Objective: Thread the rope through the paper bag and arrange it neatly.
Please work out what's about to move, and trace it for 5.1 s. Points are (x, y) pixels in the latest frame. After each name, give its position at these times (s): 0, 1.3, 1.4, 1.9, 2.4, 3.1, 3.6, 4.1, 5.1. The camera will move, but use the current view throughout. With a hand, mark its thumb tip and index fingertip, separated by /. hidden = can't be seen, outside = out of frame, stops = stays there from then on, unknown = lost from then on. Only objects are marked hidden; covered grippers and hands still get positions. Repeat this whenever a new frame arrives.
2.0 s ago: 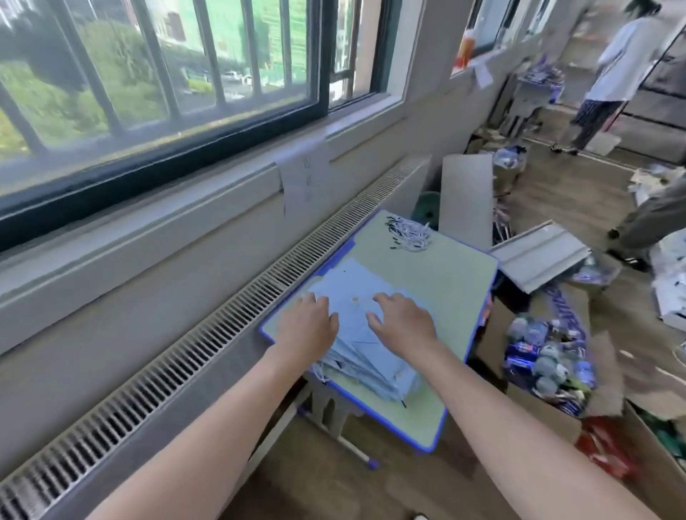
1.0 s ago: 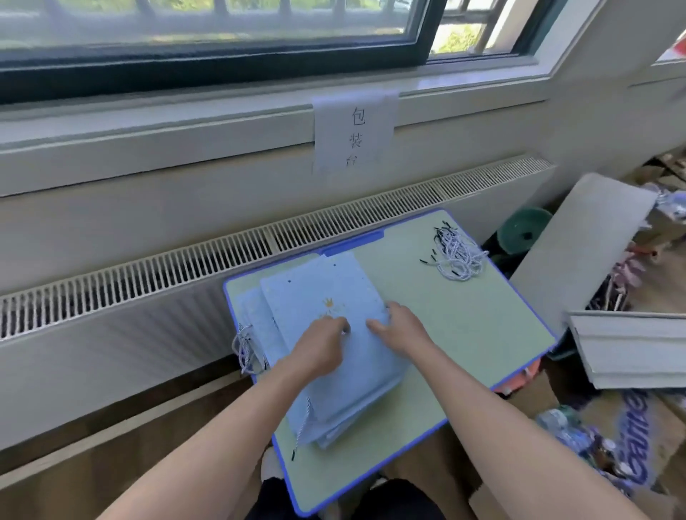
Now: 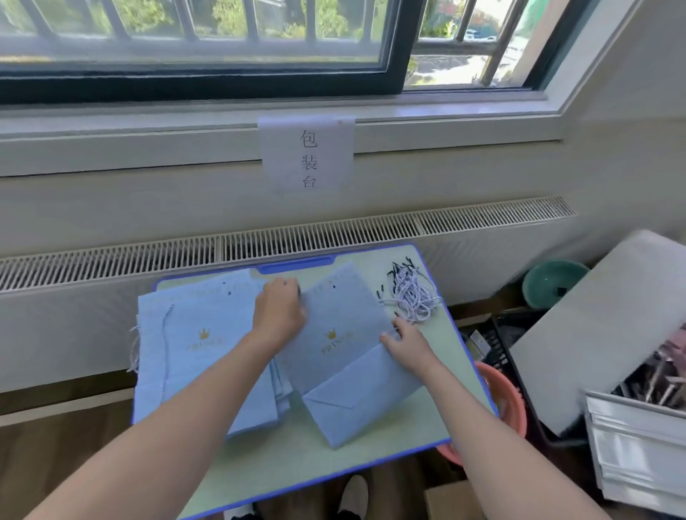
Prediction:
light blue paper bag: (341, 354) (348, 356) (350, 355) (346, 347) (341, 345) (346, 332) (358, 325) (362, 312) (339, 306)
white twisted rope handle: hidden (401, 290) (406, 300) (388, 330) (373, 313) (360, 295) (375, 295) (381, 293) (341, 281)
left hand: (297, 300)/(294, 296) (332, 290)/(332, 296) (333, 290)/(338, 295) (331, 290)/(348, 281) (333, 292)/(352, 279) (322, 279)/(351, 265) (338, 268)/(341, 275) (333, 283)/(341, 287) (318, 285)/(325, 265)
right hand: (382, 337)/(384, 337) (412, 269)/(398, 259) (411, 270)/(393, 263) (368, 288)/(360, 282) (363, 285)/(354, 282) (327, 286)/(339, 266) (363, 289)/(356, 271) (379, 280)/(370, 268) (350, 305)/(348, 308)

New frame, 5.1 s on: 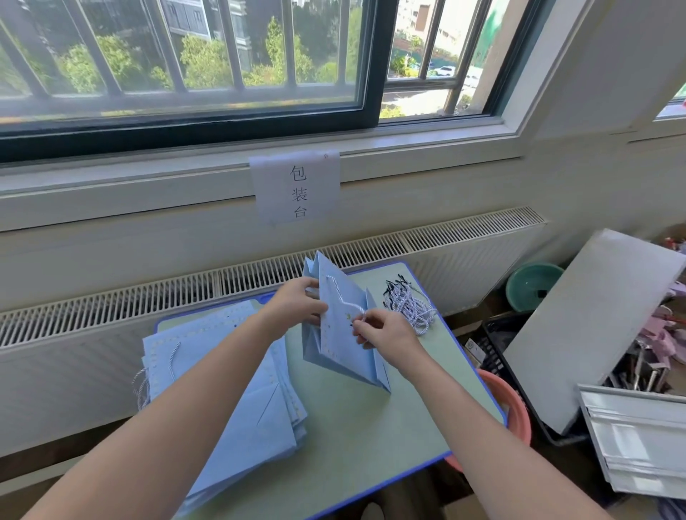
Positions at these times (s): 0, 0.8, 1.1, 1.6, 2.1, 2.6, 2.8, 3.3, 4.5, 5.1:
light blue paper bag: (343, 327) (347, 328) (348, 325) (358, 317) (376, 320) (364, 335) (354, 334) (350, 335) (345, 330) (348, 337)
white twisted rope handle: (345, 302) (345, 299) (355, 302) (366, 307) hidden hidden hidden hidden hidden hidden
white twisted rope handle: hidden hidden hidden hidden hidden (340, 357) (352, 360) (355, 341) (357, 321) (364, 320)
left hand: (324, 308)/(327, 289) (333, 312)/(340, 294) (338, 304)/(343, 306) (335, 307)/(333, 311) (352, 279)/(359, 284) (351, 280)/(352, 288) (338, 281)/(333, 293) (324, 279)/(324, 289) (325, 291)/(326, 297) (340, 316)/(343, 303)
right hand: (356, 324)/(354, 327) (346, 324)/(349, 333) (348, 318)/(361, 329) (381, 309)/(380, 295) (409, 277)/(395, 281) (380, 278)/(394, 261) (341, 305)/(356, 297) (357, 312)/(360, 310) (352, 316)/(361, 306) (346, 286)/(352, 290)

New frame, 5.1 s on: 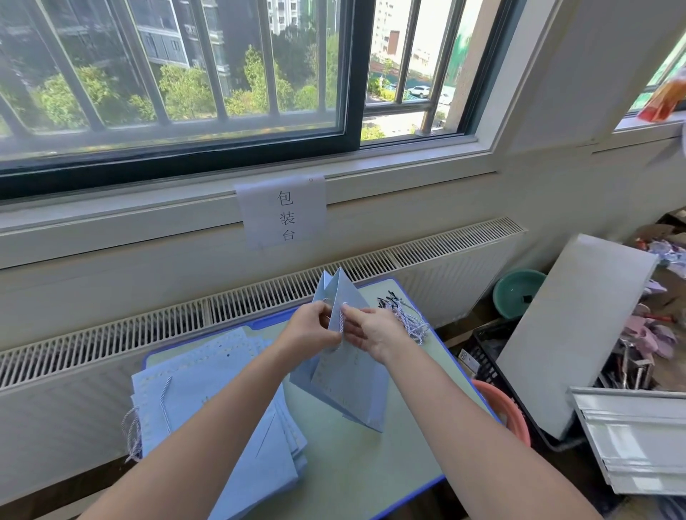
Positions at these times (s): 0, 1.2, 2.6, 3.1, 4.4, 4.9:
light blue paper bag: (345, 359) (340, 373) (348, 356) (344, 353) (342, 356) (338, 350)
white twisted rope handle: (359, 341) (361, 317) (363, 352) (363, 351) (385, 353) (383, 334)
left hand: (336, 338)/(338, 325) (321, 338)/(331, 326) (323, 314)/(341, 290) (328, 315)/(344, 288) (321, 313)/(326, 319) (306, 307)/(313, 315)
right hand: (340, 308)/(346, 312) (365, 289)/(364, 282) (345, 299)/(341, 297) (344, 299)/(341, 297) (372, 315)/(371, 315) (388, 329)/(387, 332)

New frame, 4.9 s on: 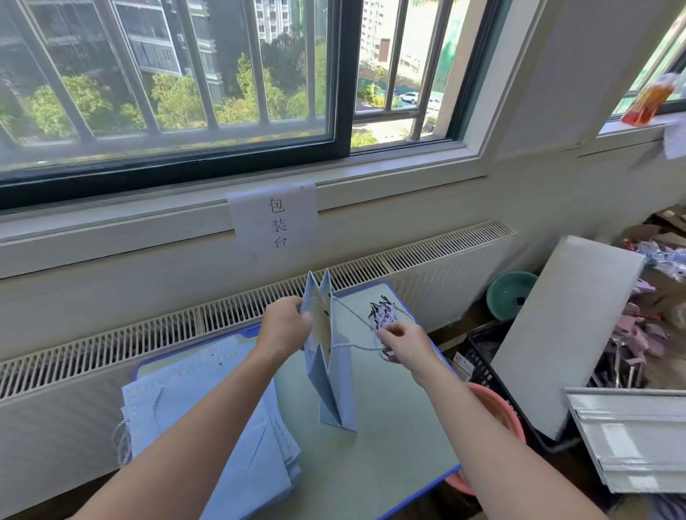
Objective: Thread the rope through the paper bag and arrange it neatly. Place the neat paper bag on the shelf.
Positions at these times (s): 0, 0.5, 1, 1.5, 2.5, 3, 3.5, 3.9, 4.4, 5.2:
light blue paper bag: (330, 356) (338, 356) (363, 343) (359, 340) (346, 326) (364, 391) (360, 407) (355, 409) (352, 402) (361, 378)
white twisted rope handle: hidden hidden (316, 337) (345, 299) hidden hidden hidden hidden hidden hidden
white twisted rope handle: (375, 339) (360, 337) (396, 318) (383, 311) (376, 304) (361, 372) (357, 387) (356, 395) (352, 391) (352, 364)
left hand: (297, 314)/(304, 322) (326, 313)/(332, 315) (293, 335)/(295, 339) (358, 334)/(357, 335) (333, 310)/(342, 302) (316, 337)/(300, 319) (341, 373)/(331, 361) (346, 375)/(331, 360) (348, 405)/(337, 387) (305, 353)/(287, 350)
right hand: (380, 334)/(379, 337) (350, 322)/(355, 331) (391, 310)/(401, 313) (381, 304)/(390, 309) (381, 279)/(376, 284) (382, 310)/(389, 309) (360, 344)/(356, 338) (356, 362)/(354, 349) (368, 379)/(365, 372) (394, 333)/(393, 337)

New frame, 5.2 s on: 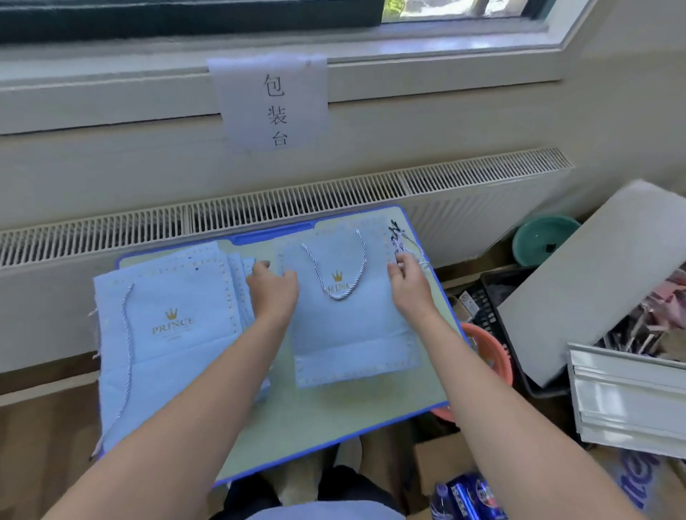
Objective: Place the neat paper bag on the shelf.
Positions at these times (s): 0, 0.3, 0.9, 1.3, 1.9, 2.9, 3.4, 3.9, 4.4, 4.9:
light blue paper bag: (345, 306) (280, 261) outside outside hidden hidden hidden hidden hidden hidden
white twisted rope handle: (338, 289) (274, 245) outside outside hidden hidden hidden hidden hidden hidden
left hand: (286, 271)/(268, 264) (208, 241)/(210, 262) outside unknown
right hand: (391, 263)/(389, 267) (330, 210)/(327, 217) outside outside unknown

